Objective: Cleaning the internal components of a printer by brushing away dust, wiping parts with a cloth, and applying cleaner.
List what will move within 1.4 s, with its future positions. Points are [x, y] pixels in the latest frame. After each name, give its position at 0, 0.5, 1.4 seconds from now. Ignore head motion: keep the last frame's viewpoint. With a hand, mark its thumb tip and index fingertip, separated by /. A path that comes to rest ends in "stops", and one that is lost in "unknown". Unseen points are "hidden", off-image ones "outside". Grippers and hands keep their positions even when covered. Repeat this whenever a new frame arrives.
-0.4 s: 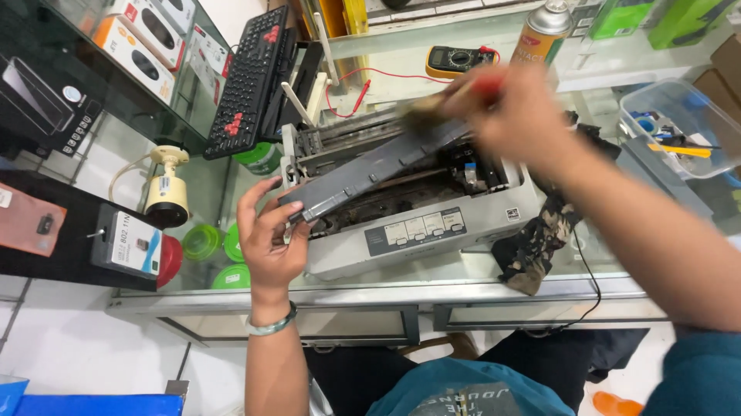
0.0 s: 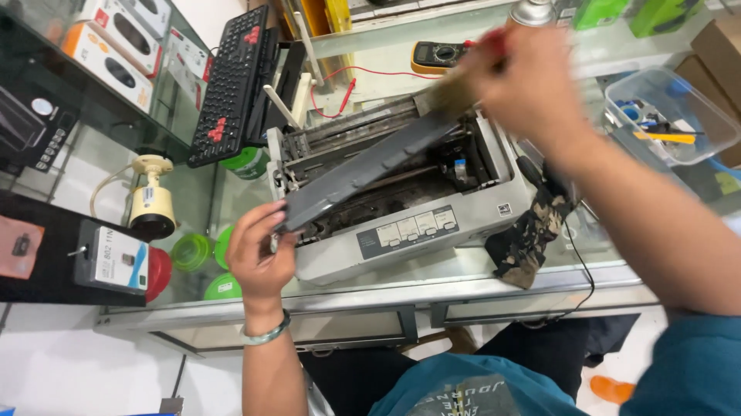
long dark gray plastic printer cover: [370, 165] [270, 120] [353, 153]
paintbrush with red handle: [472, 69] [533, 86] hidden
camouflage cloth: [534, 229] [534, 229] [614, 125]
left hand: [291, 223]/[277, 213] [230, 226]/[213, 204] [291, 199]/[299, 175]
right hand: [473, 54]/[485, 89] [539, 101]/[532, 85] [648, 128]/[652, 108]

